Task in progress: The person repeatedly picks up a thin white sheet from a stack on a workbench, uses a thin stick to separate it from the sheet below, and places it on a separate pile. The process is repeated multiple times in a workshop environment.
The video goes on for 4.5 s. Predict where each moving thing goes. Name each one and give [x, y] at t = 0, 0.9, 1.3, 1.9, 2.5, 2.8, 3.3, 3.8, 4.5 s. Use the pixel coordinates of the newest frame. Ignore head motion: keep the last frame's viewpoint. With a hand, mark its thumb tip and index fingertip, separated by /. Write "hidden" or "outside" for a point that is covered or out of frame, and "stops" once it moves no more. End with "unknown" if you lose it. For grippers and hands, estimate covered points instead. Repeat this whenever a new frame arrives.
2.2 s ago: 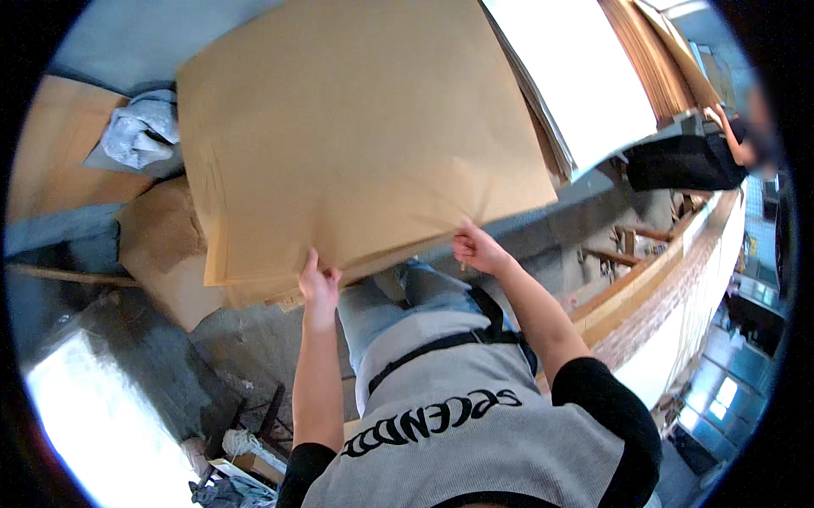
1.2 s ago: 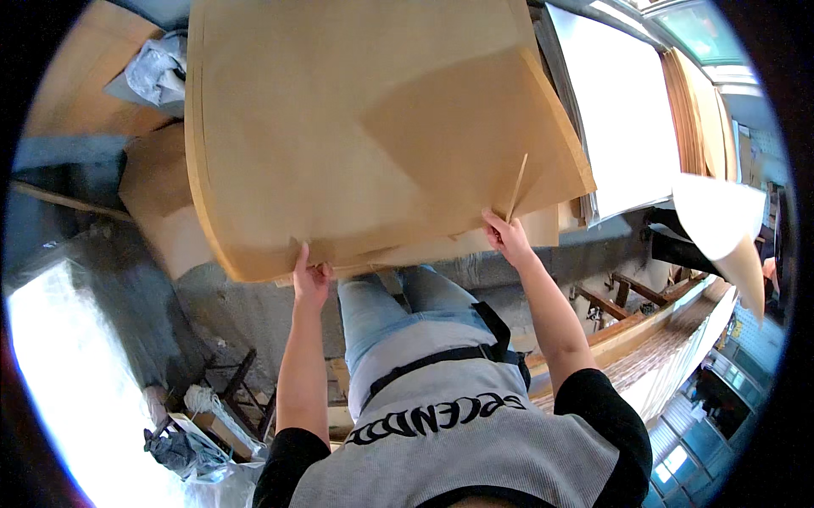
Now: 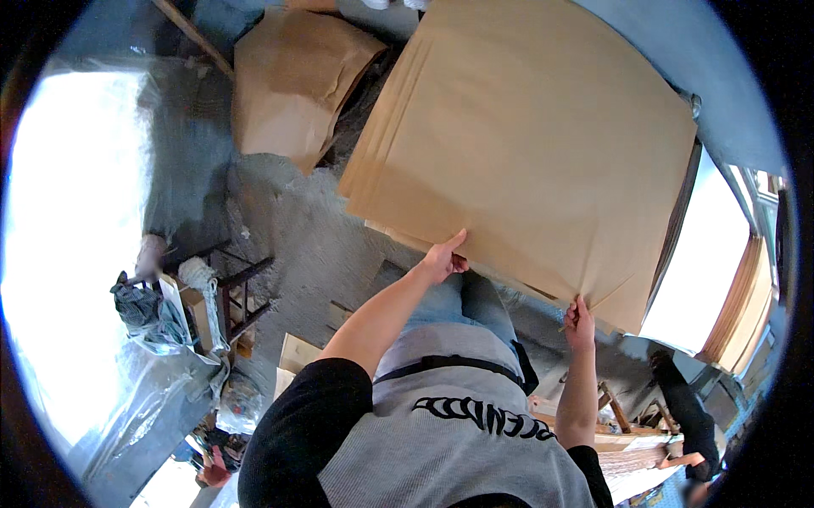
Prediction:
thin wooden stick: [605, 297] [599, 313] [634, 332] [640, 320] [649, 327] [628, 311] [567, 269] [453, 203] hidden
bunch of brown paper sheets: [528, 159] [580, 167] [553, 166] [556, 155] [567, 166] [563, 157] [533, 150] [419, 174] [413, 171]
thin white sheet: [700, 260] [700, 260] [700, 260] [690, 268] [697, 265] [702, 258] [686, 225] [596, 167] [583, 178]
left hand: [464, 232]/[470, 244] [457, 233]/[456, 239] [435, 226]/[431, 235] [439, 238]/[433, 241] [453, 241]/[454, 247] [460, 243]/[462, 247] [483, 249]/[479, 245] [484, 256]/[488, 256] [429, 260]/[418, 257]
right hand: [584, 295]/[577, 304] [583, 315]/[576, 317] [621, 336]/[618, 339] [631, 329]/[631, 331] [656, 331]/[654, 331] [677, 325]/[672, 325] [650, 230]/[650, 226] [465, 236]/[471, 236] [622, 302]/[615, 301]

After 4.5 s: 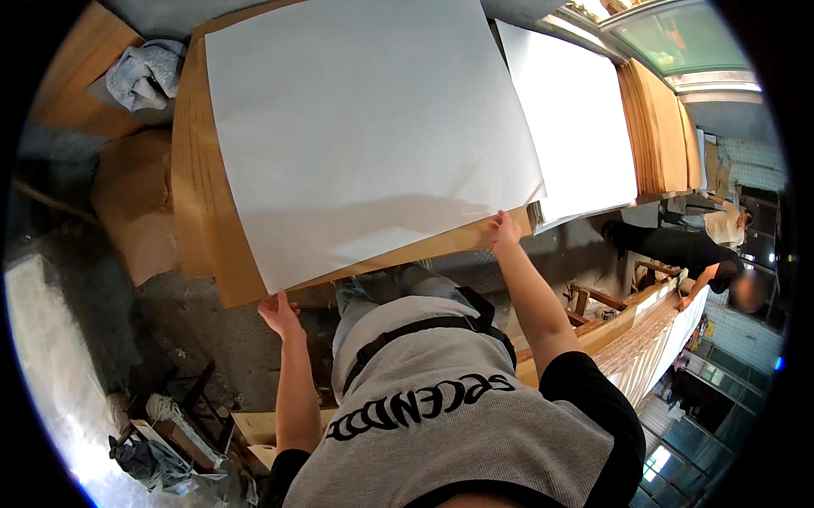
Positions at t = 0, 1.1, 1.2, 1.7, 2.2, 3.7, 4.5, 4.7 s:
thin wooden stick: hidden hidden hidden [555, 242] [485, 245] [515, 237] hidden hidden
bunch of brown paper sheets: [226, 229] [223, 213] [225, 214] [209, 195] [195, 183] [385, 267] [694, 477] outside
thin white sheet: [369, 133] [355, 154] [358, 157] [352, 159] [375, 161] [454, 147] hidden hidden
left hand: [282, 291]/[275, 293] [264, 285]/[266, 289] [263, 282]/[266, 287] [273, 280]/[278, 283] [273, 282]/[283, 285] [258, 119]/[260, 97] unknown
right hand: [500, 210]/[493, 213] [518, 222]/[517, 229] [519, 220]/[517, 227] [534, 245]/[524, 251] [473, 251]/[464, 260] [494, 250]/[484, 261] unknown

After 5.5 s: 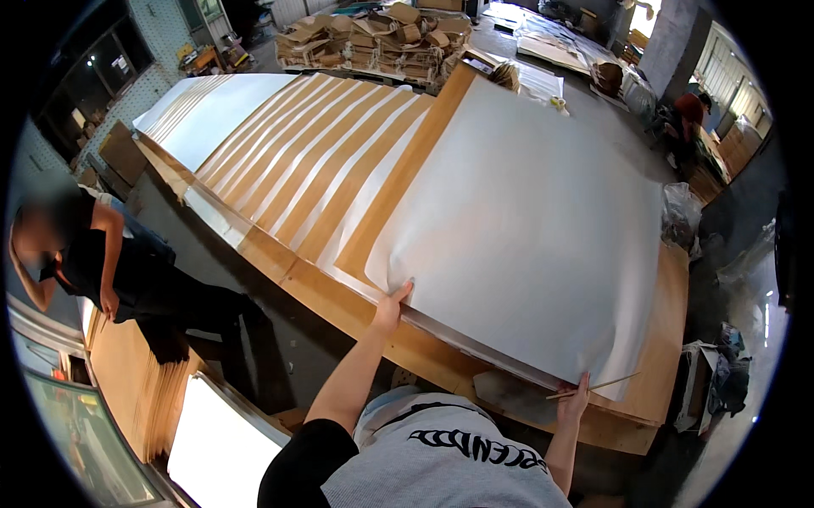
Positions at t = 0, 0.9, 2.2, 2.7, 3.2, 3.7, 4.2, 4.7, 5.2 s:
thin wooden stick: [593, 386] [579, 397] [587, 395] [579, 396] [571, 397] [588, 406] [580, 402] [519, 409] [455, 442]
bunch of brown paper sheets: [401, 171] [391, 192] [391, 202] [381, 208] [386, 189] [381, 186] [376, 174] [377, 188] [377, 188]
thin white sheet: [528, 229] [504, 240] [501, 249] [504, 265] [500, 272] [517, 277] [535, 277] [512, 267] [512, 267]
left hand: [409, 282]/[411, 277] [402, 299]/[403, 289] [350, 280]/[354, 288] [339, 275]/[330, 282] [395, 314]/[397, 309] [390, 313]/[391, 306] [379, 308]/[379, 301] [397, 316]/[392, 298] [450, 491]/[448, 488]
right hand: [588, 375]/[583, 369] [578, 384]/[574, 379] [584, 381]/[578, 376] [581, 384]/[578, 378] [571, 383]/[569, 380] [582, 394]/[572, 400] [570, 394]/[560, 400] [530, 426]/[532, 429] [470, 440]/[470, 442]

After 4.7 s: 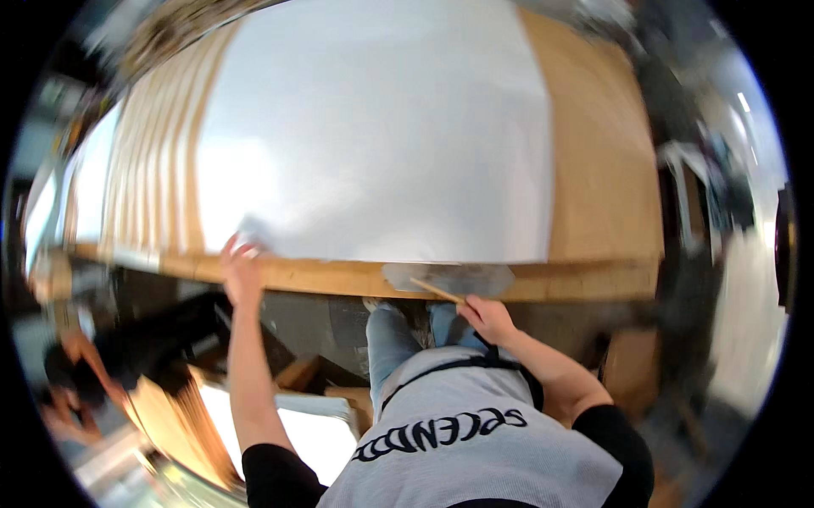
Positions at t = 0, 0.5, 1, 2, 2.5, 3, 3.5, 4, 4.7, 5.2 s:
thin wooden stick: [443, 293] [389, 351] [462, 443] [505, 413] [571, 458] [564, 462] [563, 461] [569, 458] [560, 457] [554, 455]
bunch of brown paper sheets: hidden [473, 436] [473, 436] [473, 436] [462, 442] [452, 437] [453, 433] [454, 436] [462, 432] [458, 430]
left hand: [253, 257]/[245, 241] [427, 396]/[425, 393] [522, 416]/[519, 412] [584, 387]/[581, 383] [606, 373]/[603, 368] [624, 330]/[622, 327] [623, 338]/[621, 334] [625, 348]/[622, 345] [617, 391]/[614, 389] [581, 431]/[579, 430]
right hand: [464, 310]/[470, 312] [399, 346]/[406, 346] [460, 440]/[461, 434] [494, 426]/[489, 423] [565, 459]/[564, 458] [560, 465]/[557, 460] [561, 463]/[556, 460] [565, 460]/[561, 457] [555, 459]/[555, 456] [549, 454]/[551, 453]

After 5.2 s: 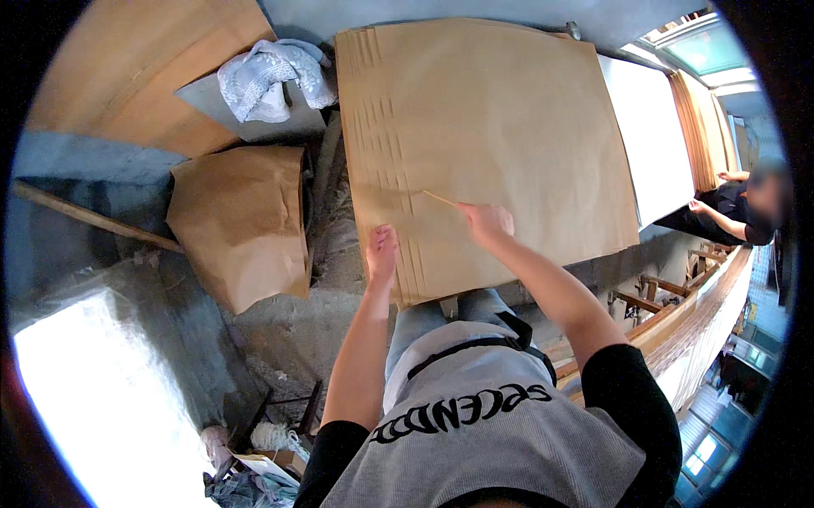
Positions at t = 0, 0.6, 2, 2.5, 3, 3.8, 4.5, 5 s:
thin wooden stick: [448, 201] [527, 206] [584, 240] [595, 234] [570, 258] [589, 271] [641, 229] [634, 214]
bunch of brown paper sheets: [490, 152] [495, 170] [492, 159] [483, 155] [486, 158] [498, 181] [492, 159] [498, 158]
thin white sheet: [649, 137] [649, 137] [649, 137] [649, 137] [649, 137] [649, 137] [649, 137] [648, 154]
left hand: [391, 231]/[390, 228] [412, 279]/[415, 268] [454, 256]/[443, 260] [462, 255]/[465, 260] [475, 293]/[472, 290] [467, 276]/[471, 279] [446, 281]/[447, 286] [456, 290]/[458, 297]
right hand: [475, 218]/[459, 207] [538, 229]/[533, 226] [579, 234]/[578, 243] [589, 228]/[589, 243] [578, 259]/[579, 249] [587, 248]/[587, 262] [632, 239]/[632, 241] [631, 228]/[632, 230]

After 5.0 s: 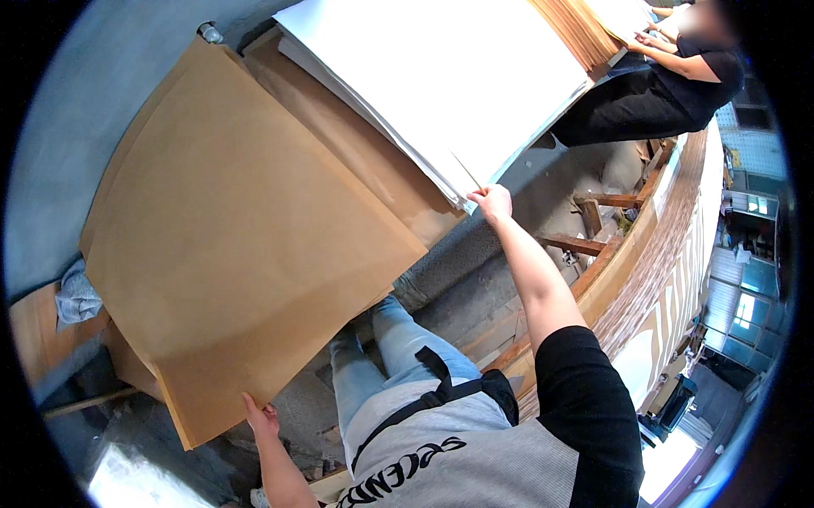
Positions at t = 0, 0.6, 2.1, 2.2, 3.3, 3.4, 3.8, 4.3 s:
thin wooden stick: [469, 174] [482, 159] hidden hidden [378, 272] [396, 216] [357, 225] [435, 241]
bunch of brown paper sheets: [235, 235] [236, 236] [208, 267] [205, 276] [329, 329] [338, 315] [322, 327] [207, 379]
thin white sheet: [439, 76] [442, 71] [327, 152] [306, 177] [207, 245] [211, 244] [215, 248] [233, 266]
left hand: [243, 394]/[256, 394] [244, 393]/[257, 393] [265, 371]/[275, 368] [267, 370]/[277, 367] [279, 376]/[292, 377] [278, 377]/[290, 377] [278, 382]/[287, 382] [260, 403]/[267, 398]
right hand: [471, 198]/[476, 197] [475, 185]/[481, 178] [300, 209]/[306, 212] [263, 243]/[270, 242] [349, 246]/[352, 249] [369, 221]/[374, 225] [357, 197]/[362, 202] [424, 218]/[421, 225]

